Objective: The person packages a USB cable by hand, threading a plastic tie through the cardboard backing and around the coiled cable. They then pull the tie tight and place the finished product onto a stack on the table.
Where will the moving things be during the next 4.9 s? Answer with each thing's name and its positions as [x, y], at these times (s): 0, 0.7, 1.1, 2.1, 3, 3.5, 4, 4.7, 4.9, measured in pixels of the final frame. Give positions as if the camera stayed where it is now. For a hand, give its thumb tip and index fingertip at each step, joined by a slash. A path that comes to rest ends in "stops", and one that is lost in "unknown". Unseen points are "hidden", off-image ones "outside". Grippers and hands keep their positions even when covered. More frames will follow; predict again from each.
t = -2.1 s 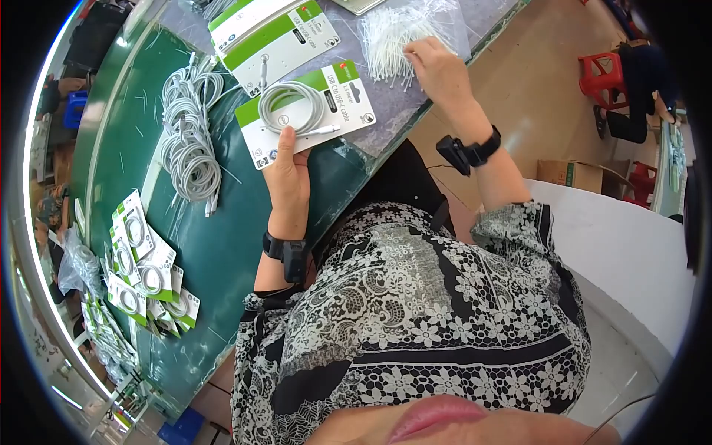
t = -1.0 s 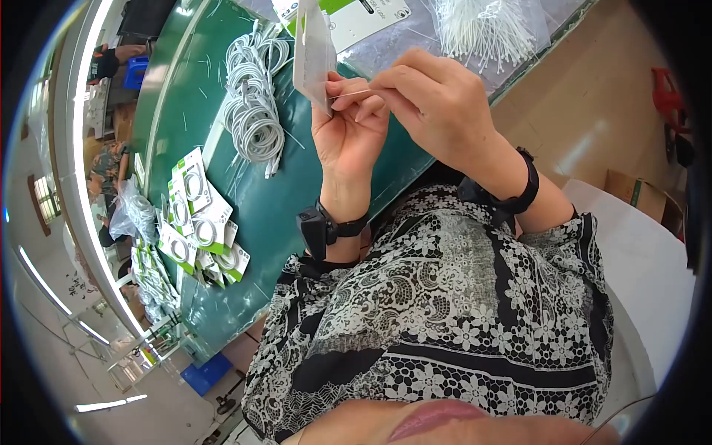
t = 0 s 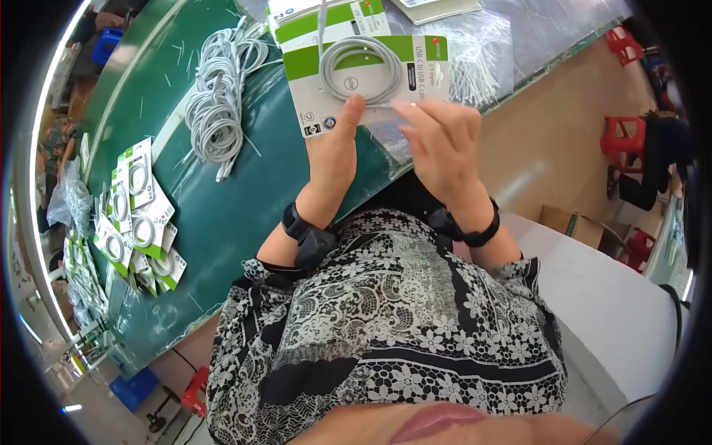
green and white backing card: [365, 83] [393, 111] [429, 140] [444, 152] [462, 189] [456, 188] [378, 61] [383, 75] [376, 65]
coiled white USB cable: [360, 72] [408, 116] [471, 164] [499, 184] [512, 282] [508, 273] [400, 69] [391, 76] [378, 67]
thin white plastic tie: hidden hidden hidden hidden hidden hidden [443, 140] [410, 102] [400, 118]
left hand: [355, 98]/[332, 71] [379, 128]/[367, 105] [396, 152]/[400, 127] [405, 147]/[414, 131] [417, 188]/[436, 176] [403, 171]/[418, 168] [375, 92]/[364, 72] [378, 100]/[365, 75] [369, 95]/[355, 71]
right hand: [410, 124]/[411, 114] [395, 135]/[391, 127] [392, 137]/[400, 120] [381, 200]/[360, 181] [397, 187]/[378, 168] [430, 174]/[414, 152] [454, 158]/[451, 136] [419, 101]/[421, 92] [410, 118]/[410, 108]

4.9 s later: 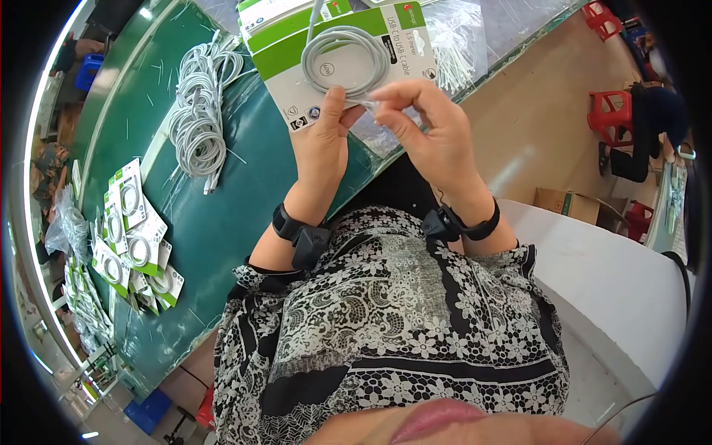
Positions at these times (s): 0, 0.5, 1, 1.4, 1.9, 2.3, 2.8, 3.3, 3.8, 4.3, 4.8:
green and white backing card: [343, 61] [352, 69] [349, 74] [348, 81] [343, 80] [358, 86] [344, 82] [330, 72] [329, 69] [326, 75] [303, 73]
coiled white USB cable: [345, 62] [355, 67] [362, 71] [366, 79] [363, 77] [372, 83] [361, 79] [329, 69] [323, 67] [336, 72] [316, 68]
thin white plastic tie: [369, 109] [363, 111] [367, 102] [368, 101] [364, 103] [359, 107] [354, 112] [349, 116] [345, 117] [340, 79] [329, 91]
left hand: [338, 91]/[323, 69] [345, 96]/[330, 74] [349, 99]/[335, 79] [355, 104]/[344, 91] [351, 106]/[341, 91] [359, 110]/[348, 98] [346, 108]/[337, 95] [323, 95]/[315, 77] [319, 94]/[319, 77] [329, 99]/[318, 80] [312, 94]/[299, 79]
right hand: [379, 108]/[378, 97] [376, 114]/[372, 109] [386, 100]/[384, 94] [385, 101]/[384, 96] [383, 103]/[382, 98] [380, 104]/[378, 96] [374, 113]/[369, 98] [372, 136]/[355, 129] [371, 134]/[352, 127] [357, 90]/[353, 82] [358, 97]/[346, 89]

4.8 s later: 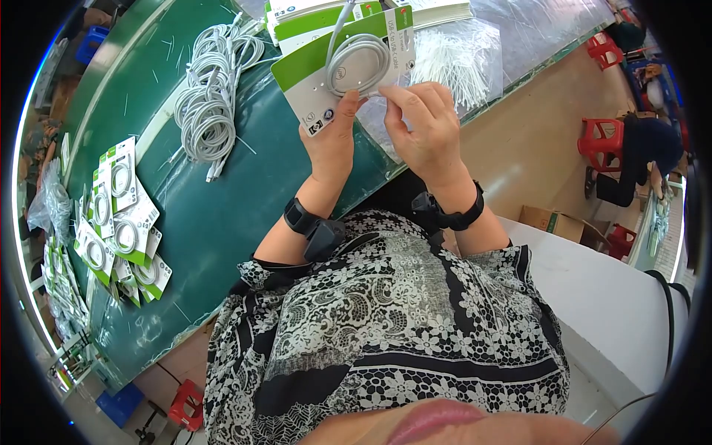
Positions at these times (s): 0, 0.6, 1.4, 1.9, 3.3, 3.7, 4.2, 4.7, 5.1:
green and white backing card: [345, 69] [333, 70] [331, 72] [336, 74] [342, 75] [340, 71] [347, 76] [386, 89] [386, 89]
coiled white USB cable: [358, 66] [344, 67] [348, 69] [354, 72] [357, 75] [343, 73] [360, 78] [375, 87] [378, 87]
thin white plastic tie: [370, 91] [346, 81] [357, 88] [360, 90] [369, 88] [362, 96] [364, 101] [385, 126] [377, 119]
left hand: [351, 91]/[338, 74] [342, 95]/[326, 77] [343, 97]/[328, 85] [347, 102]/[333, 89] [351, 103]/[338, 92] [343, 99]/[320, 77] [348, 102]/[331, 85] [363, 114]/[359, 93] [369, 116]/[363, 90]
right hand: [396, 101]/[391, 92] [373, 92]/[368, 83] [382, 98]/[368, 86] [385, 101]/[371, 89] [385, 99]/[379, 90] [384, 101]/[379, 90] [386, 102]/[382, 90] [387, 121]/[388, 93] [385, 111]/[392, 89]

